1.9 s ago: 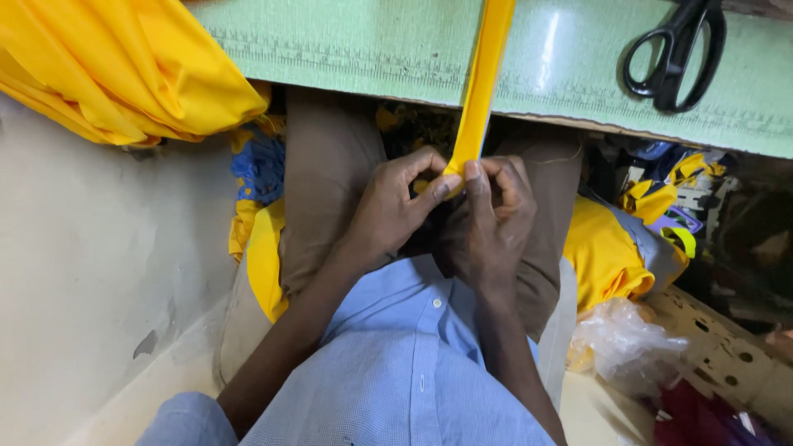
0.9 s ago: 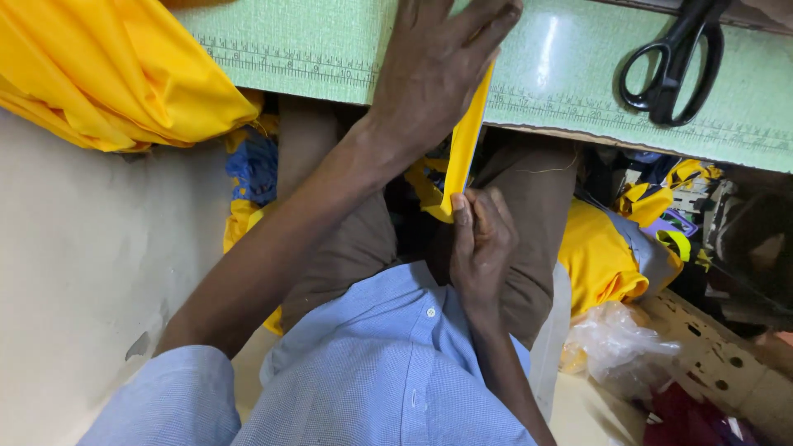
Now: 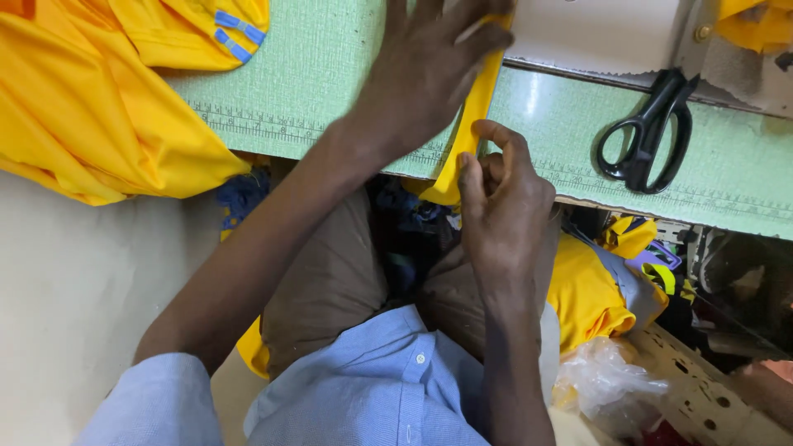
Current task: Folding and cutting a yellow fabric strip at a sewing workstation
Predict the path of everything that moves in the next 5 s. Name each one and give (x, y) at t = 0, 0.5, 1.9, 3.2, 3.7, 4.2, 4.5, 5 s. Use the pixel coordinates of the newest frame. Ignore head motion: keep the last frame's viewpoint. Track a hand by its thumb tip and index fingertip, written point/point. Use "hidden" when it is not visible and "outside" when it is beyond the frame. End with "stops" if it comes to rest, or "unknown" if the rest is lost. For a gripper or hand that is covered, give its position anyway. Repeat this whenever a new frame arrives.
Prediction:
yellow fabric strip with grey piping: (473, 111) (469, 109) (460, 176) (466, 197) (467, 138) (476, 95) (470, 111) (470, 89)
left hand: (476, 60)/(505, 41) (486, 32)/(511, 9) (444, 217)/(446, 214) (449, 76)/(496, 50) (476, 94)/(495, 44) unknown
right hand: (469, 155)/(474, 132) (489, 76)/(490, 53) (474, 238)/(457, 238) (472, 244)/(466, 240) (460, 203)/(469, 174) (476, 128)/(478, 101) (480, 100)/(486, 79) (500, 58)/(509, 16)

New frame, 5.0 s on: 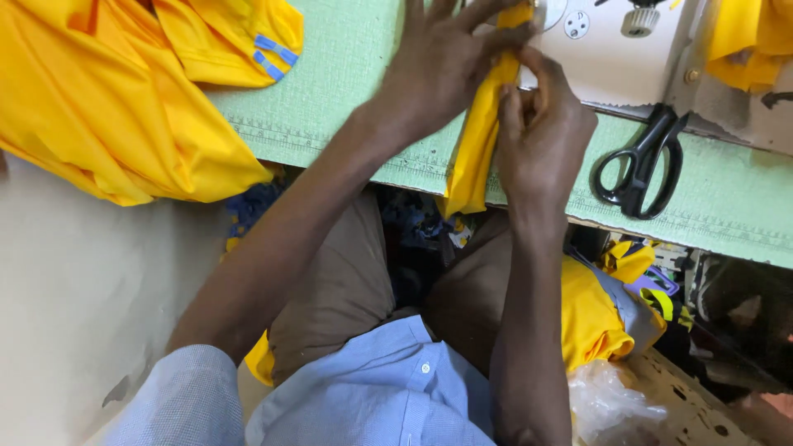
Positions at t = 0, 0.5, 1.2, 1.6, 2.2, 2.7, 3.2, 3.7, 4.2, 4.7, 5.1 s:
yellow fabric strip with grey piping: (482, 118) (487, 88) (473, 174) (471, 173) (474, 198) (480, 177) (487, 126) (488, 120) (491, 118) (484, 109) (486, 115)
left hand: (499, 67)/(533, 31) (440, 223)/(428, 200) (455, 234)/(456, 232) (460, 247)/(454, 247) (484, 81)/(477, 82) (461, 133)/(507, 108) (492, 71)/(513, 36) (478, 143)/(502, 99) (481, 131)/(508, 83) (508, 29)/(494, 37) (464, 143)/(477, 122)
right hand: (510, 92)/(520, 56) (467, 214)/(467, 211) (479, 251)/(462, 253) (476, 245)/(466, 232) (481, 261)/(469, 269) (468, 263)/(477, 250) (473, 209)/(483, 186) (472, 184)/(479, 159) (479, 165)/(486, 138) (512, 71)/(518, 40) (500, 171)/(498, 160)

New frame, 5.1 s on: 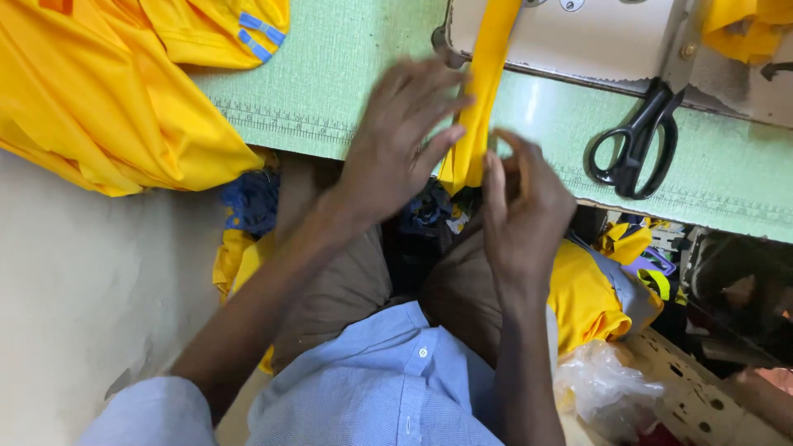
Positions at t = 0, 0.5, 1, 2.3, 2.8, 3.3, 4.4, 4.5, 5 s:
yellow fabric strip with grey piping: (481, 93) (469, 149) (460, 184) (465, 187) (473, 144) (485, 104) (472, 111) (478, 108) (459, 147)
left hand: (458, 123)/(471, 101) (439, 203)/(437, 206) (448, 215)/(446, 211) (460, 78)/(500, 44) (476, 120)/(501, 68) (468, 53)/(514, 22) unknown
right hand: (496, 151)/(493, 140) (459, 212)/(452, 212) (469, 232)/(453, 240) (466, 254)/(456, 261) (456, 226)/(463, 209) (478, 164)/(482, 133) (495, 82)/(509, 43) (491, 141)/(494, 121) (461, 212)/(449, 216)

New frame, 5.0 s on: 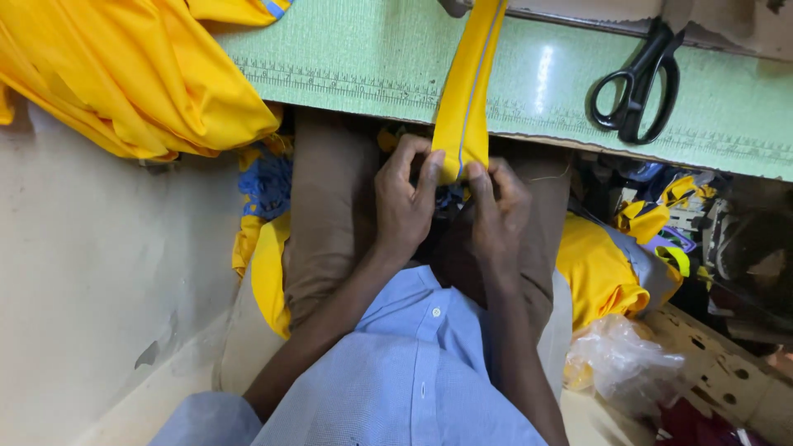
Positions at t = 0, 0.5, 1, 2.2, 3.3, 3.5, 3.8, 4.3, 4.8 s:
yellow fabric strip with grey piping: (467, 93) (469, 131) (478, 106) (482, 67) (484, 53) (478, 65) (479, 82) (473, 85) (468, 89)
left hand: (442, 147)/(441, 152) (457, 165)/(456, 166) (464, 180)/(458, 180) (490, 29)/outside (489, 29)/outside (433, 132)/(450, 125) (473, 155)/(456, 131) (456, 152)/(450, 142) (441, 149)/(439, 142)
right hand: (471, 160)/(460, 166) (474, 187)/(454, 191) (477, 162)/(469, 154) (466, 144)/(476, 123) (484, 80)/(497, 38) (488, 169)/(491, 161) (465, 148)/(458, 147) (455, 150)/(451, 147) (443, 148)/(440, 141)

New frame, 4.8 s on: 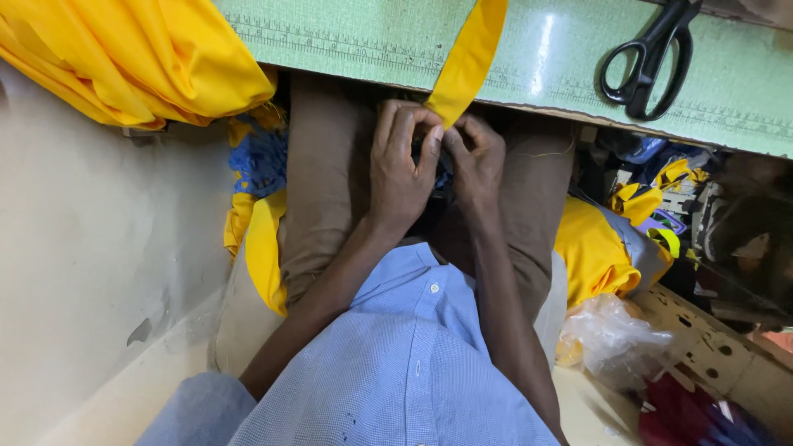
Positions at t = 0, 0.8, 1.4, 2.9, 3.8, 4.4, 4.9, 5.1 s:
yellow fabric strip with grey piping: (468, 64) (457, 109) (457, 143) (477, 112) (491, 22) (488, 51) (500, 26) (491, 4)
left hand: (440, 127)/(437, 120) (433, 170)/(434, 178) (439, 192)/(440, 195) outside unknown
right hand: (440, 128)/(437, 120) (444, 194)/(451, 182) (454, 211)/(440, 204) (463, 215)/(456, 216) (468, 122)/(480, 100) (481, 141)/(487, 122) (487, 109)/(494, 85) (489, 58)/(490, 33)

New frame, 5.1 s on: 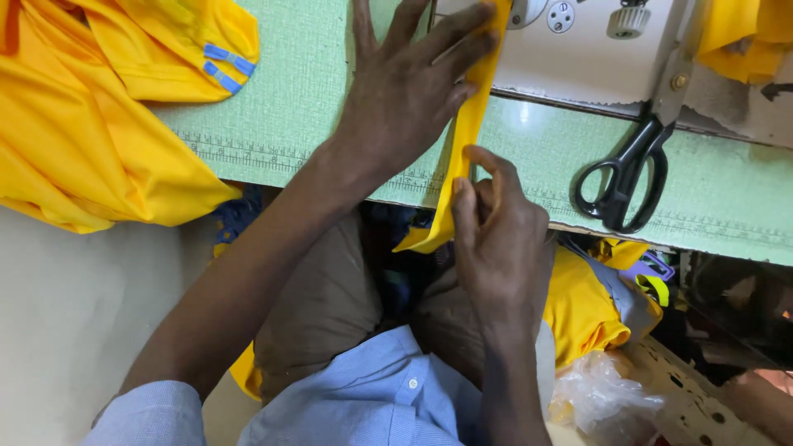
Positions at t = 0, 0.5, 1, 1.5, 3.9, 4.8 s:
yellow fabric strip with grey piping: (468, 124) (474, 138) (463, 162) (458, 179) (467, 179) (477, 73)
left hand: (471, 81)/(490, 35) (468, 93)/(474, 51) (458, 235)/(437, 231) (421, 226)/(428, 222) (487, 53)/(507, 43) (472, 148)/(486, 107)
right hand: (466, 183)/(468, 153) (470, 184)/(484, 160) (448, 251)/(453, 265) (447, 246)/(458, 248) (463, 276)/(459, 273) (461, 197)/(467, 171)

